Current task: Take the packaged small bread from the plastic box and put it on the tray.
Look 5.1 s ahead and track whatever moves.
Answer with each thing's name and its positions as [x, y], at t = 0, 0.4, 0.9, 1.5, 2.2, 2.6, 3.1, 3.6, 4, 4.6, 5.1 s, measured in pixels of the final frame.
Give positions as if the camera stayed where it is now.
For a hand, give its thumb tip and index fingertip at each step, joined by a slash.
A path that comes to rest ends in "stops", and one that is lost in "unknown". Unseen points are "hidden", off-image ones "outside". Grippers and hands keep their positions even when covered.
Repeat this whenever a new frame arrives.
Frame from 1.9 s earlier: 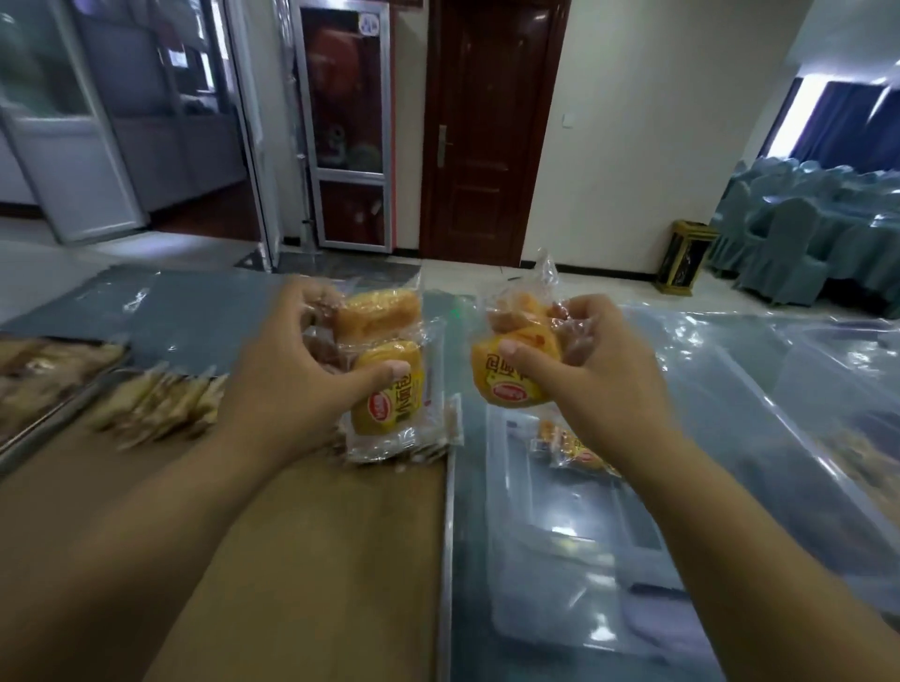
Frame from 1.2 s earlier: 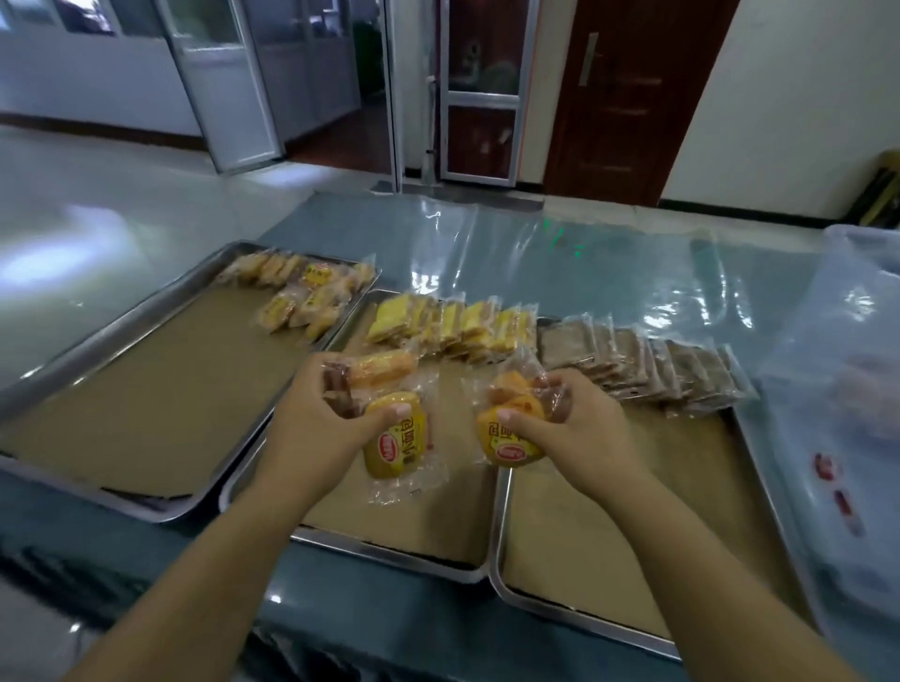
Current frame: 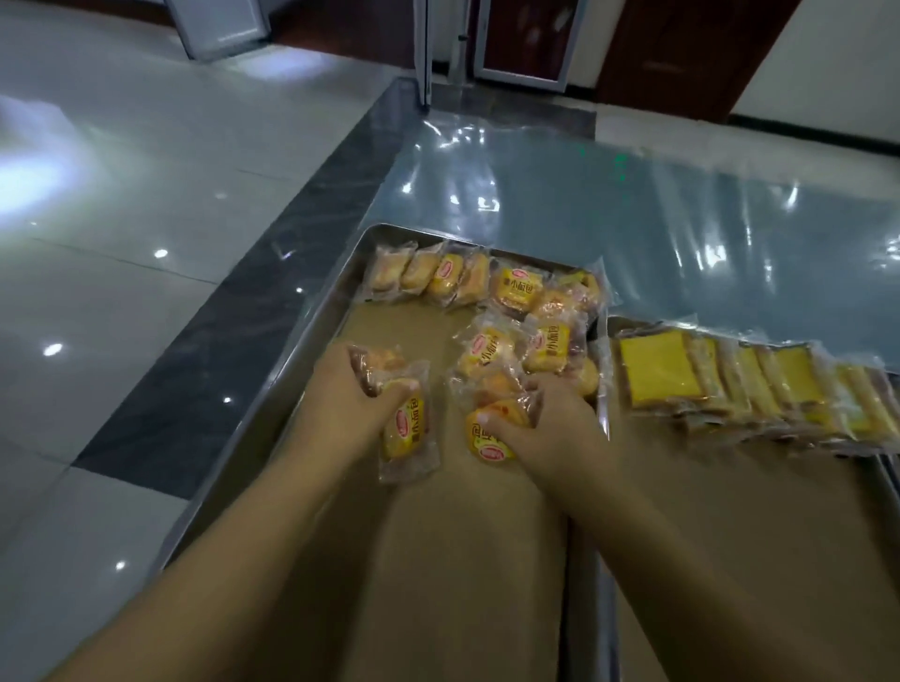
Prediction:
small bread packet with yellow label: [404, 422] [385, 334] [404, 320] [406, 323] [601, 550] hidden hidden hidden hidden hidden hidden
small bread packet with yellow label: [380, 363] [390, 326] [400, 290] [389, 289] [608, 513] hidden hidden hidden hidden hidden hidden
small bread packet with yellow label: [495, 432] [435, 347] [449, 344] [442, 339] [442, 339] hidden hidden hidden hidden hidden hidden
small bread packet with yellow label: [499, 388] [453, 311] [453, 304] [454, 305] hidden hidden hidden hidden hidden hidden hidden
left hand: [417, 382]/[377, 354] [405, 296]/[372, 276] [427, 351]/[418, 294] [420, 348]/[415, 312] outside/[871, 619] outside outside outside outside outside outside
right hand: [477, 413]/[509, 393] [429, 320]/[468, 317] [457, 345]/[469, 311] [506, 358]/[517, 347] outside outside outside outside outside outside outside

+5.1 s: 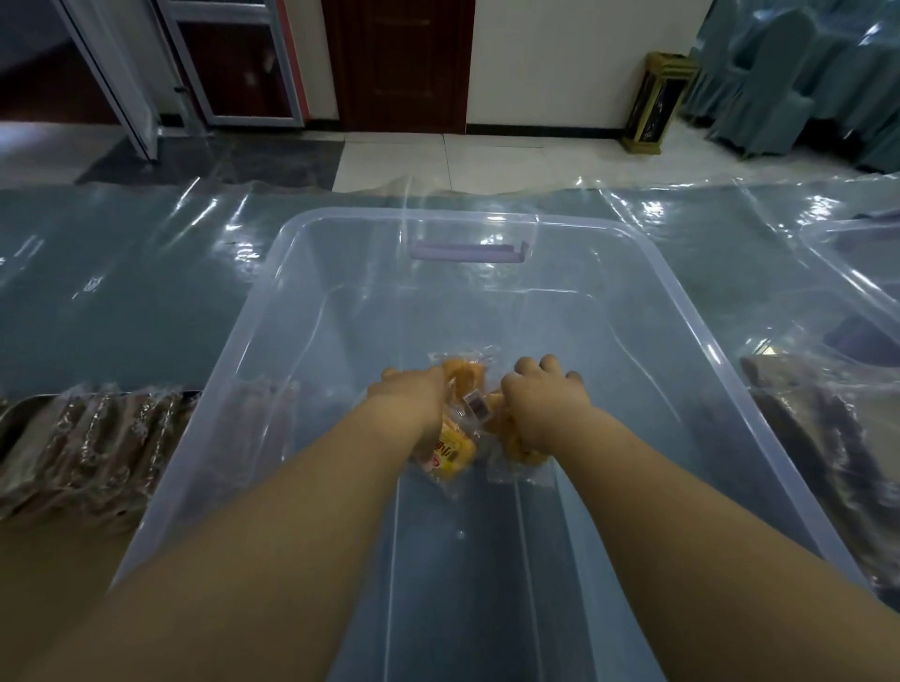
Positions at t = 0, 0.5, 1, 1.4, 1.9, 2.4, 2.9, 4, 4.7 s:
small bread packet with yellow label: [450, 450] [456, 429] [465, 437] [455, 419] [181, 356] hidden hidden outside outside
small bread packet with yellow label: [463, 375] [470, 378] [474, 389] [419, 360] [104, 194] hidden hidden outside outside
small bread packet with yellow label: [485, 406] [499, 408] [509, 411] [531, 401] [487, 297] hidden hidden outside outside
small bread packet with yellow label: [519, 443] [521, 450] [523, 463] [546, 460] [488, 445] hidden hidden outside outside
left hand: [421, 458]/[428, 391] [435, 436]/[456, 360] [453, 449]/[469, 372] [437, 429]/[463, 362] [209, 460]/[141, 167] unknown
right hand: [520, 419]/[509, 381] [523, 425]/[521, 390] [520, 441]/[522, 420] [539, 449]/[554, 411] [436, 444]/[500, 315] unknown

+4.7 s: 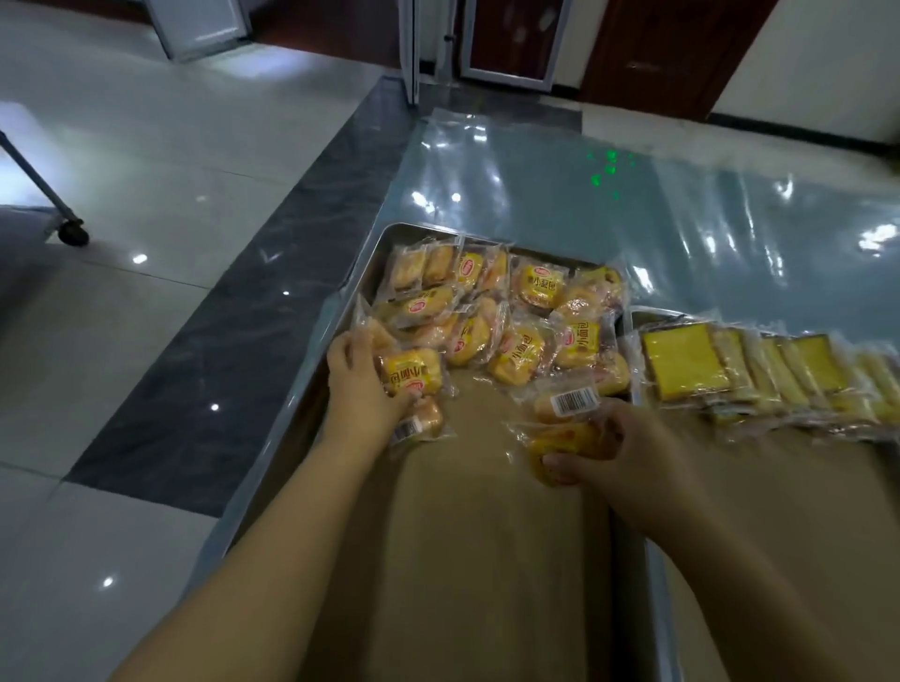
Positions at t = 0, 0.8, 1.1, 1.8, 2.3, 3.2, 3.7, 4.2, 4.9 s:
small bread packet with yellow label: [565, 404] [561, 479] [533, 543] [443, 549] [441, 528] [429, 546] [441, 620] [460, 659] [431, 667]
small bread packet with yellow label: [562, 449] [571, 534] [642, 577] [567, 584] [567, 595] [532, 601] [544, 651] [546, 674] outside
left hand: [419, 390]/[376, 326] [555, 497]/[550, 448] [508, 527]/[516, 540] [425, 542]/[431, 533] [450, 567]/[451, 559] [439, 582]/[450, 540] [477, 678]/[476, 616] outside/[487, 633] [378, 550]/[383, 531]
right hand: [543, 466]/[568, 427] [561, 569]/[570, 503] [624, 594]/[642, 554] [592, 582]/[607, 557] [561, 561]/[543, 492] [533, 631]/[520, 565] outside/[530, 622] outside/[537, 630] [508, 581]/[516, 555]

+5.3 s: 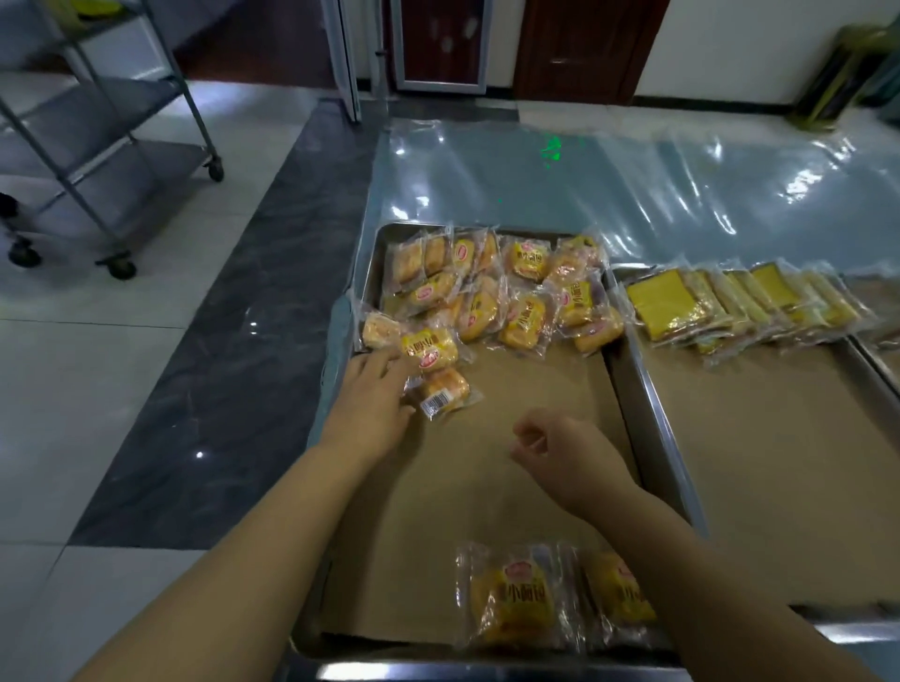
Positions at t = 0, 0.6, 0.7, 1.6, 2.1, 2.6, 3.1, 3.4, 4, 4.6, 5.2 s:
small bread packet with yellow label: [477, 314] [477, 314] [477, 314] [477, 314] [477, 314] [477, 314] [477, 314] [477, 314] [477, 314] [481, 315] [539, 374]
small bread packet with yellow label: [429, 349] [421, 360] [419, 365] [434, 437] [418, 482] [409, 516] [404, 577] [407, 582] [387, 583] stops
small bread packet with yellow label: [443, 391] [446, 388] [446, 388] [532, 432] [539, 451] [552, 471] [591, 506] [592, 503] [605, 504] stops
small bread packet with yellow label: [381, 330] [381, 330] [381, 330] [381, 330] [381, 330] [381, 330] [381, 330] [381, 330] [388, 328] [414, 378] [441, 429]
left hand: [407, 404]/[418, 356] [421, 373]/[419, 346] [416, 383]/[415, 350] [453, 442]/[426, 408] [436, 481]/[403, 451] [436, 532]/[436, 492] [438, 596]/[430, 545] [426, 563]/[417, 527] [395, 362]/[409, 325] [412, 323]/[419, 301] [436, 398]/[449, 392]
right hand: [507, 440]/[511, 425] [455, 395]/[476, 389] [450, 400]/[474, 399] [541, 474]/[533, 457] [542, 463]/[537, 449] [536, 476]/[549, 466] [579, 521]/[581, 478] [575, 486]/[584, 456] [518, 368]/[526, 367] [502, 316]/[508, 319] [563, 331]/[552, 324]

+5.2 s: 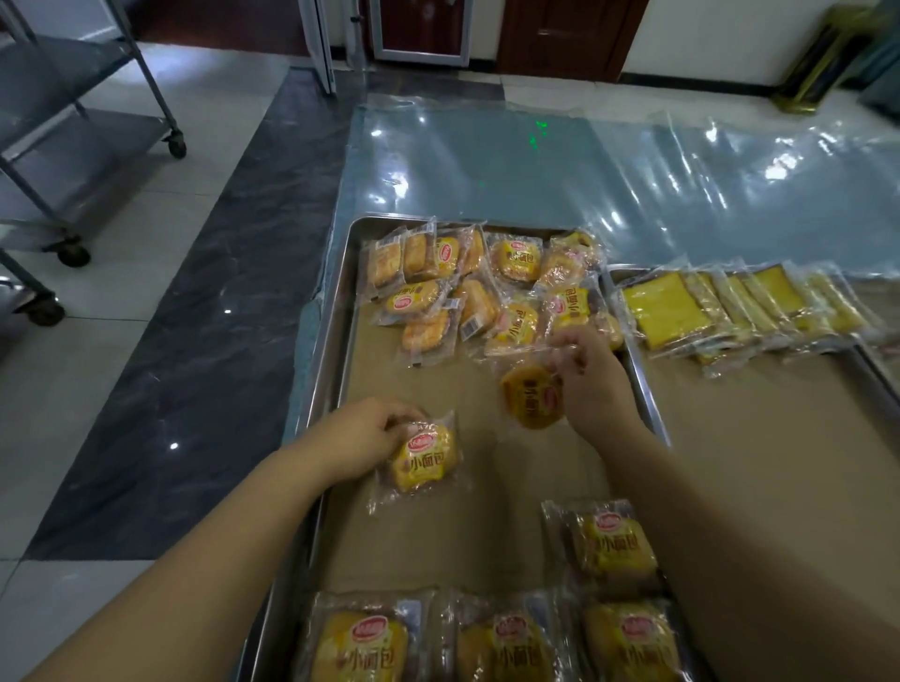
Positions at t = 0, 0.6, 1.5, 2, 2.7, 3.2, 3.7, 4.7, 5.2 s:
small bread packet with yellow label: [411, 300] [411, 300] [411, 300] [411, 300] [421, 294] [417, 390] [406, 425] [394, 445] [370, 452]
small bread packet with yellow label: [532, 394] [515, 409] [486, 537] [493, 539] stops
small bread packet with yellow label: [423, 454] [418, 450] [393, 549] [382, 534] stops
small bread packet with yellow label: [515, 326] [515, 326] [515, 326] [515, 326] [513, 338] [513, 395] [489, 422] [481, 434] [488, 440]
left hand: [417, 425]/[432, 416] [426, 459]/[430, 414] [416, 570]/[420, 497] [444, 397]/[436, 363] [417, 306]/[418, 286] [395, 399]/[417, 385] [406, 415]/[408, 388] [420, 458]/[413, 417] [549, 362]/[542, 349]
right hand: [560, 348]/[547, 341] [513, 413]/[515, 375] [474, 571]/[468, 502] [533, 391]/[542, 381] [527, 358]/[542, 342] [520, 418]/[553, 382] [510, 432]/[508, 393] [479, 449]/[492, 402] [629, 351]/[646, 336]

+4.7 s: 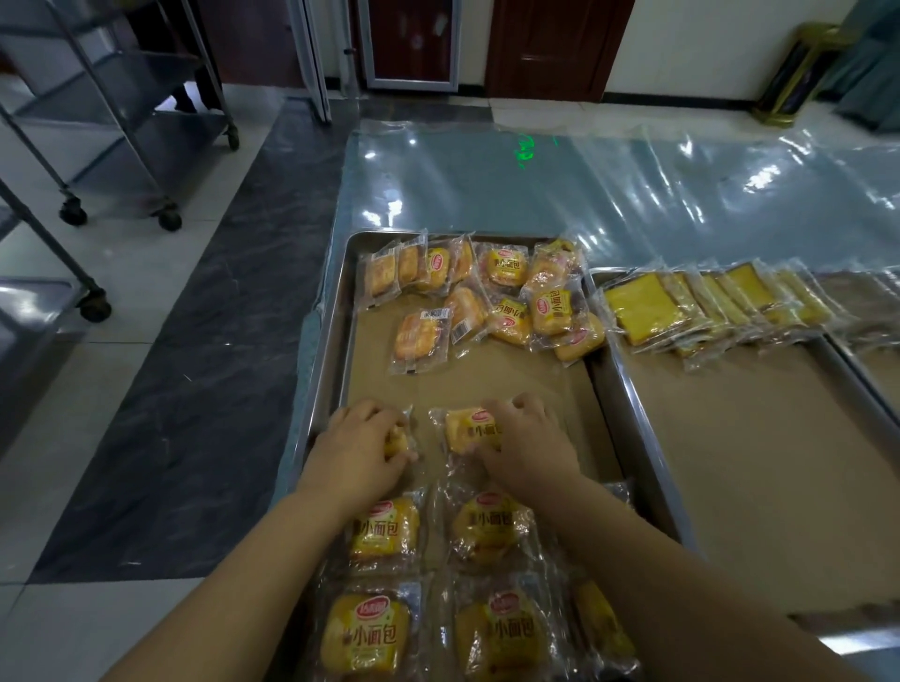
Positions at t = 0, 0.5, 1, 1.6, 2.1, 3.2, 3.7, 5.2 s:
small bread packet with yellow label: [392, 440] [374, 445] stops
small bread packet with yellow label: [465, 312] [465, 312] [465, 312] [465, 312] [465, 312] [465, 312] [465, 312] [491, 310]
small bread packet with yellow label: [551, 311] [551, 311] [553, 305] [534, 342] [474, 375] [559, 370] [562, 389] [547, 387]
small bread packet with yellow label: [579, 339] [579, 339] [586, 331] [606, 358] [585, 409] [584, 430] stops
left hand: [416, 449]/[409, 412] [534, 356]/[528, 345] [571, 317]/[535, 320] [532, 370]/[519, 325] [453, 385]/[456, 344] [498, 424]/[498, 392] [515, 469]/[502, 414] [382, 304]/[396, 306]
right hand: [471, 439]/[483, 397] [608, 344]/[623, 330] [608, 324]/[606, 326] [634, 338]/[645, 315] [571, 371]/[529, 355] [587, 374]/[587, 352] [542, 427]/[546, 376] [520, 302]/[515, 297]

